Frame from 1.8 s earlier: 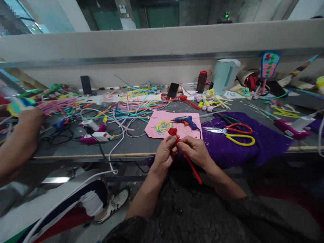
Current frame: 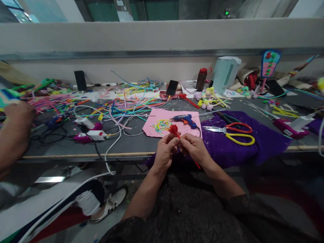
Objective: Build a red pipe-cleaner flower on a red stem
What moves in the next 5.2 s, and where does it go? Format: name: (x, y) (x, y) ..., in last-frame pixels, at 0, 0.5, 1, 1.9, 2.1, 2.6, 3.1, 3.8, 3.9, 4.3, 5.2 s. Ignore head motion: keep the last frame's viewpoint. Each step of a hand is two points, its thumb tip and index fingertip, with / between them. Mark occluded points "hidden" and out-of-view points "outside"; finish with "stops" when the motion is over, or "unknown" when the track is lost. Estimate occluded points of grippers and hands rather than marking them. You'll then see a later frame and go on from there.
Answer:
red pipe-cleaner flower with stem: (177, 134) (177, 134) (176, 137) (179, 139) (184, 137) (183, 136) (182, 136) (181, 134) (180, 132) (181, 135) (179, 135)
left hand: (180, 139)/(179, 137) (180, 137)/(179, 138) (178, 138)/(179, 137) (179, 141)/(179, 130) (184, 141)/(185, 136) (186, 139)/(184, 139) (184, 137)/(181, 140) (183, 134)/(183, 135) (183, 135)/(183, 135) (181, 137)/(182, 137) (182, 137)/(181, 139)
right hand: (180, 140)/(181, 146) (181, 139)/(179, 146) (180, 142)/(178, 149) (185, 143)/(183, 151) (190, 141)/(186, 149) (187, 143)/(183, 151) (198, 160)/(194, 161) (188, 138)/(184, 143) (184, 139)/(183, 144) (184, 140)/(183, 147) (181, 143)/(182, 149)

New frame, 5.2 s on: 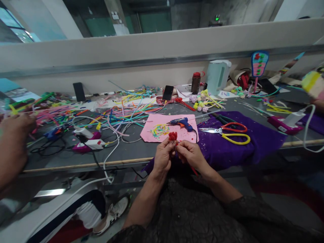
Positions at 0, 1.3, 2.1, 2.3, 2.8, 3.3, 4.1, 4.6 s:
red pipe-cleaner flower with stem: (175, 140) (180, 138) (175, 138) (175, 139) (176, 139) (162, 126) (156, 141) (160, 148)
left hand: (177, 141)/(177, 143) (178, 141)/(180, 141) (177, 141)/(179, 142) (177, 142)/(177, 144) (179, 144)/(180, 145) (165, 127)/(167, 127) (158, 141)/(159, 141) (157, 150)/(161, 147)
right hand: (177, 147)/(178, 153) (183, 143)/(181, 149) (179, 145)/(178, 152) (178, 147)/(178, 154) (180, 148)/(181, 156) (206, 160)/(204, 167) (209, 145)/(206, 139) (209, 146)/(205, 141)

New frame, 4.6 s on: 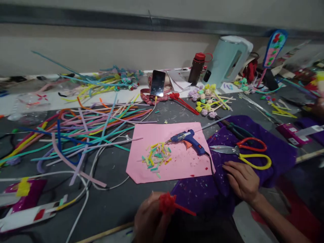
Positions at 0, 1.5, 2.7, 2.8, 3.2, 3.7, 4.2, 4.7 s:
red pipe-cleaner flower with stem: (171, 204) (167, 193) (167, 192) (167, 191) (168, 193) outside outside outside
green-handled needle-nose pliers: (234, 128) (234, 128) (252, 111) (256, 109) (295, 116) (237, 212) outside outside
left hand: (165, 208)/(173, 202) (172, 199)/(170, 191) (173, 200)/(168, 187) (173, 200)/(168, 187) (174, 200)/(169, 189) outside outside outside
right hand: (228, 174)/(223, 168) (257, 142)/(251, 139) (256, 116)/(254, 111) (261, 114)/(260, 110) (302, 128)/(292, 124) (235, 233)/(231, 223) outside outside

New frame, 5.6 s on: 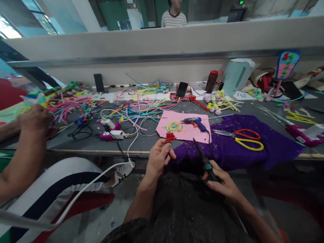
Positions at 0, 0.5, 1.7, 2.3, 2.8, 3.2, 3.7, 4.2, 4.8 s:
red pipe-cleaner flower with stem: (170, 138) (172, 142) (178, 145) (183, 141) (181, 145) (179, 146) (182, 146) stops
green-handled needle-nose pliers: (207, 165) (203, 156) (192, 146) (194, 144) (192, 146) stops
left hand: (171, 144)/(171, 144) (174, 144)/(177, 145) (184, 148)/(182, 148) (188, 150)/(188, 144) (184, 147)/(185, 146) (182, 149)/(181, 147) (185, 150)/(186, 147) (182, 149)/(183, 149) (182, 148)/(186, 149)
right hand: (208, 184)/(204, 182) (198, 173)/(195, 169) (185, 159)/(186, 160) (188, 155)/(189, 158) stops

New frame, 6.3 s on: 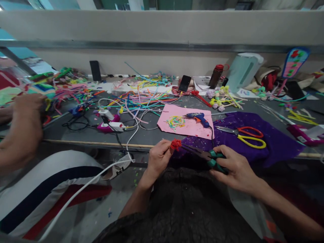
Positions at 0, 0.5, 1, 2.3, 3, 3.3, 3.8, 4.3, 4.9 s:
red pipe-cleaner flower with stem: (175, 146) (178, 147) (178, 147) (178, 148) (180, 148) (180, 145) (183, 146) (182, 148) (178, 147)
green-handled needle-nose pliers: (210, 158) (210, 159) (211, 160) (211, 163) (211, 162) (214, 162) (211, 165) (212, 167) (214, 163)
left hand: (174, 148)/(178, 148) (176, 149)/(181, 149) (175, 150)/(179, 149) (179, 151)/(179, 157) (178, 153)/(180, 158) (181, 149)/(182, 155) (183, 150)/(185, 155) (183, 153)/(184, 156) (181, 150)/(184, 150)
right hand: (214, 171)/(219, 171) (214, 172)/(218, 171) (215, 173)/(219, 172) (217, 177)/(225, 178) (215, 176)/(222, 178) (219, 180)/(221, 180) (220, 188)/(214, 183) (223, 193)/(213, 185) (216, 183)/(211, 175)

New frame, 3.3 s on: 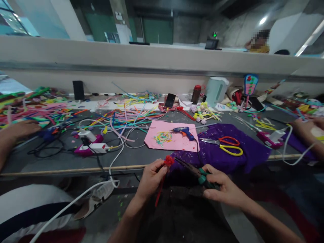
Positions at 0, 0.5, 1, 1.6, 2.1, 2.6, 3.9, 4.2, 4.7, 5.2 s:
red pipe-cleaner flower with stem: (168, 163) (170, 163) (170, 166) (166, 165) (164, 168) (167, 166) (168, 170) (169, 170) (169, 171) (165, 168)
green-handled needle-nose pliers: (200, 175) (197, 179) (198, 182) (199, 177) (198, 176) (196, 178) (196, 177) (196, 177) stops
left hand: (168, 167)/(170, 173) (170, 167)/(173, 172) (171, 170)/(172, 174) (168, 167)/(171, 167) (165, 170)/(168, 170) (167, 169)/(169, 172) (168, 173)/(169, 177) (168, 173)/(170, 176) (168, 174)/(170, 177) (165, 171)/(167, 172)
right hand: (205, 194)/(209, 195) (206, 203)/(202, 199) (209, 207)/(201, 201) (203, 198)/(198, 191) (203, 190)/(204, 186) (201, 191)/(201, 189) (201, 189)/(203, 188) (203, 189)/(203, 187) (203, 189)/(204, 185) (205, 190)/(207, 188)

